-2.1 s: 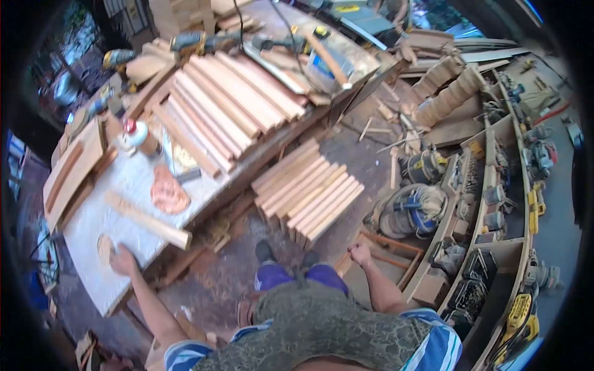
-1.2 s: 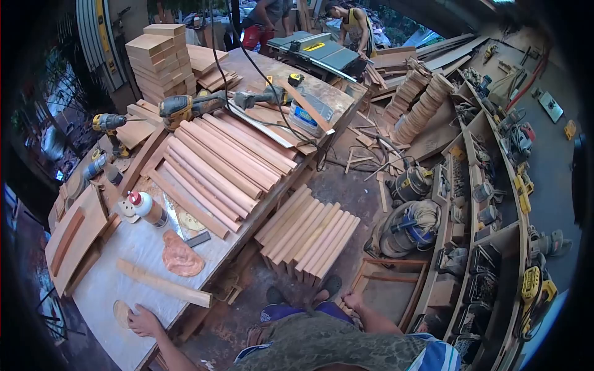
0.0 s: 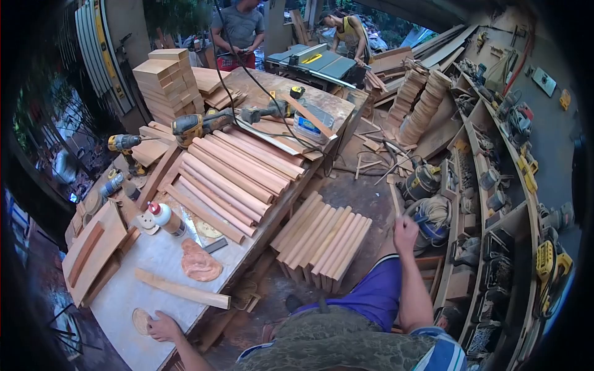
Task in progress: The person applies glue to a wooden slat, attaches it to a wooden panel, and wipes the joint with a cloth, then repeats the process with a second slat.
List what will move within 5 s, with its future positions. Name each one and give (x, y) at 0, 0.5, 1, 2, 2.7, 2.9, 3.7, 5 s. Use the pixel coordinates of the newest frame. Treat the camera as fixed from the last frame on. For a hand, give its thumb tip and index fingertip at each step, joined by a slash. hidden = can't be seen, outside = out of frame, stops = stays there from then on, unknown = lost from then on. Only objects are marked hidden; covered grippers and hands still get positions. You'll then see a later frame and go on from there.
left hand: (156, 313)/(148, 319) (156, 313)/(149, 319) (156, 313)/(148, 320) (156, 313)/(148, 320) (157, 313)/(148, 320) (157, 313)/(148, 319) (159, 314)/(149, 321) outside
right hand: (398, 215)/(398, 228) (323, 171)/(325, 169) (299, 151)/(302, 147) (294, 148)/(294, 147) (348, 191)/(349, 186) (356, 237)/(358, 232) (339, 271)/(340, 269) (337, 297)/(337, 299)

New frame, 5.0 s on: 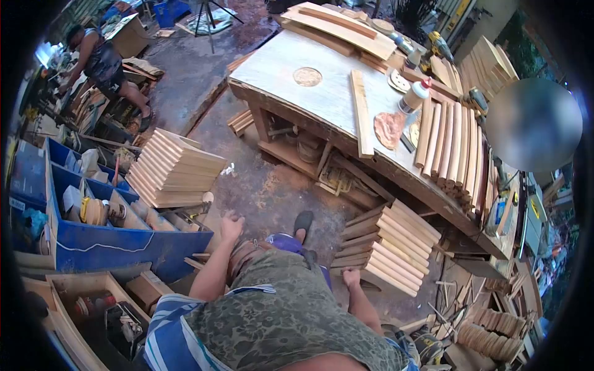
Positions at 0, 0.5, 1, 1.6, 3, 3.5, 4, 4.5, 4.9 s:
left hand: (243, 215)/(237, 212) (232, 231)/(233, 236) (211, 201)/(212, 206) (217, 106)/(210, 106) (237, 68)/(235, 69) (219, 87)/(223, 89) (204, 135)/(206, 139) (210, 133)/(208, 136) (217, 121)/(217, 121)
right hand: (345, 270)/(342, 270) (328, 261)/(329, 264) (278, 164)/(283, 164) (327, 102)/(338, 92) (330, 104)/(338, 102) (292, 76)/(299, 75) (260, 57)/(264, 55) (264, 59)/(268, 56) (306, 67)/(315, 62)

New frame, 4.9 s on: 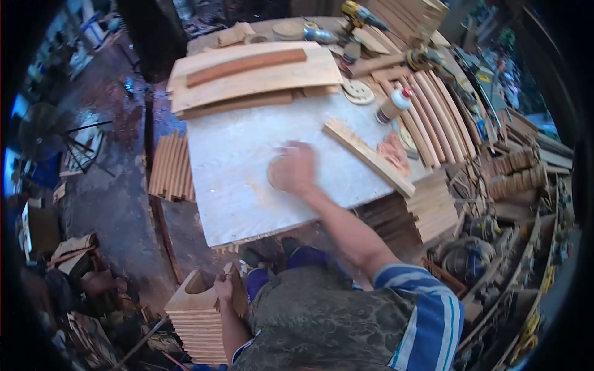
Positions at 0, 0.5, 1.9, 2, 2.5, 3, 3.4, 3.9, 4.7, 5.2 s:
arched wooden panel with grooved edge: (156, 165) (156, 165) (160, 164) (158, 164) (133, 183) (137, 226) (182, 196) (225, 202) (323, 198) (262, 313)
pale curved wooden slat: (369, 156) (390, 155) hidden hidden hidden (395, 163) stops
left hand: (228, 275)/(223, 272) (221, 264)/(215, 261) (155, 162)/(163, 168) (153, 164)/(159, 172) (125, 185)/(136, 183) (119, 203)/(133, 200) (187, 205)/(179, 208) (410, 212)/(323, 153) (103, 142)/(227, 78) (291, 306)/(202, 223)
right hand: (279, 167)/(282, 151) (383, 153)/(385, 138) (188, 166)/(198, 149) (188, 165)/(195, 148) (189, 166)/(189, 149) (193, 183)/(198, 174) (338, 207)/(341, 193) (399, 184)/(405, 167) (465, 129)/(501, 49) (477, 369)/(510, 110)

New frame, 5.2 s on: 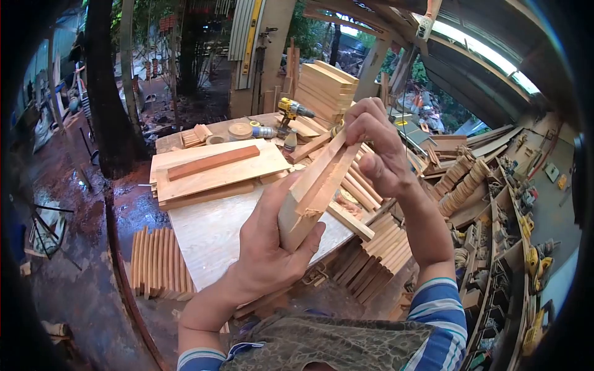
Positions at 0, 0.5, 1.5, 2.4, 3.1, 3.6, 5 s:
arched wooden panel with grooved edge: (317, 185) (266, 179) (245, 155) (363, 210) (373, 225) (374, 224) (363, 200)
yellowish sandpaper disc: hidden hidden (346, 193) (425, 137) (401, 164) (401, 146) (412, 141)
left hand: (318, 228)/(298, 177) (240, 198)/(217, 154) (216, 213)/(156, 173) (336, 277)/(283, 265) (347, 259)/(314, 249) (352, 253)/(310, 225) (317, 249)/(281, 226)
right hand: (354, 166)/(355, 141) (305, 119)/(294, 107) (351, 196)/(349, 192) (439, 134)/(437, 130) (413, 167)/(413, 161) (412, 149)/(405, 145) (420, 144)/(416, 140)

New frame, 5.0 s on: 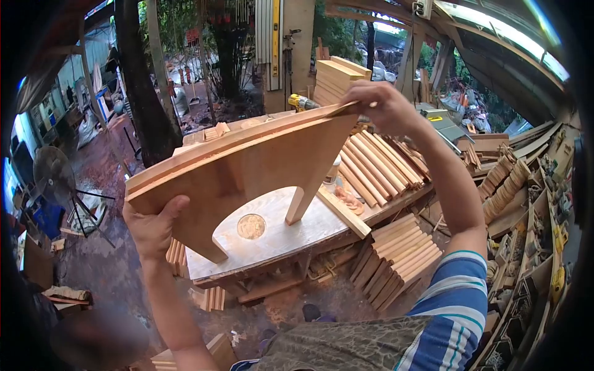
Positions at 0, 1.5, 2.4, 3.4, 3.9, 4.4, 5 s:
arched wooden panel with grooved edge: (251, 167) (216, 194) (208, 176) (211, 218) (280, 260) (301, 284) (290, 298)
yellowish sandpaper disc: (343, 109) (173, 171) (228, 141) (210, 198) (450, 160) (438, 218) (404, 243)
left hand: (184, 196)/(159, 173) (186, 200)/(162, 172) (182, 191)/(158, 164) (199, 237)/(167, 208) (216, 302)/(179, 276) (204, 329)/(198, 316) (215, 334)/(204, 319)
right hand: (354, 112)/(341, 106) (207, 167)/(180, 161) (256, 137)/(229, 135) (243, 208)/(229, 191) (459, 167)/(454, 160) (449, 220)/(445, 214) (424, 245)/(407, 243)

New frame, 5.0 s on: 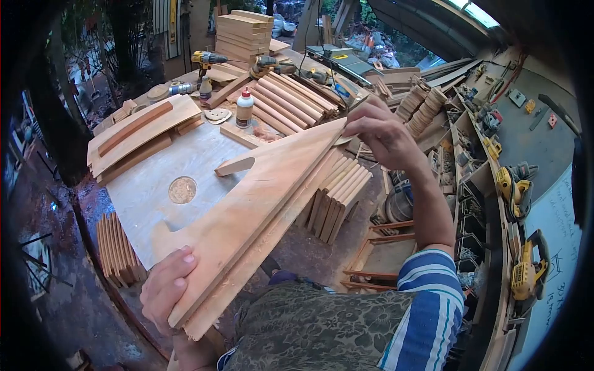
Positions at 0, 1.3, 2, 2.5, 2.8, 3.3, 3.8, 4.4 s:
arched wooden panel with grooved edge: (260, 209) (265, 122) (257, 128) (156, 209) (249, 116) (245, 126) (237, 146) (213, 210)
yellowish sandpaper disc: (345, 138) hidden (113, 287) (176, 193) (99, 267) (103, 278) (101, 289) (404, 103)
left hand: (200, 293)/(179, 279) (166, 213)/(133, 204) (177, 228)/(129, 212) (172, 229)/(125, 209) (161, 219)/(121, 203) (166, 230)/(126, 209) (168, 237)/(124, 220) (189, 268)/(143, 253)
right hand: (364, 136)/(349, 136) (150, 257)/(107, 269) (145, 248)/(107, 274) (221, 161)/(183, 190) (143, 249)/(109, 255) (145, 242)/(102, 267) (133, 257)/(101, 281) (408, 117)/(399, 108)

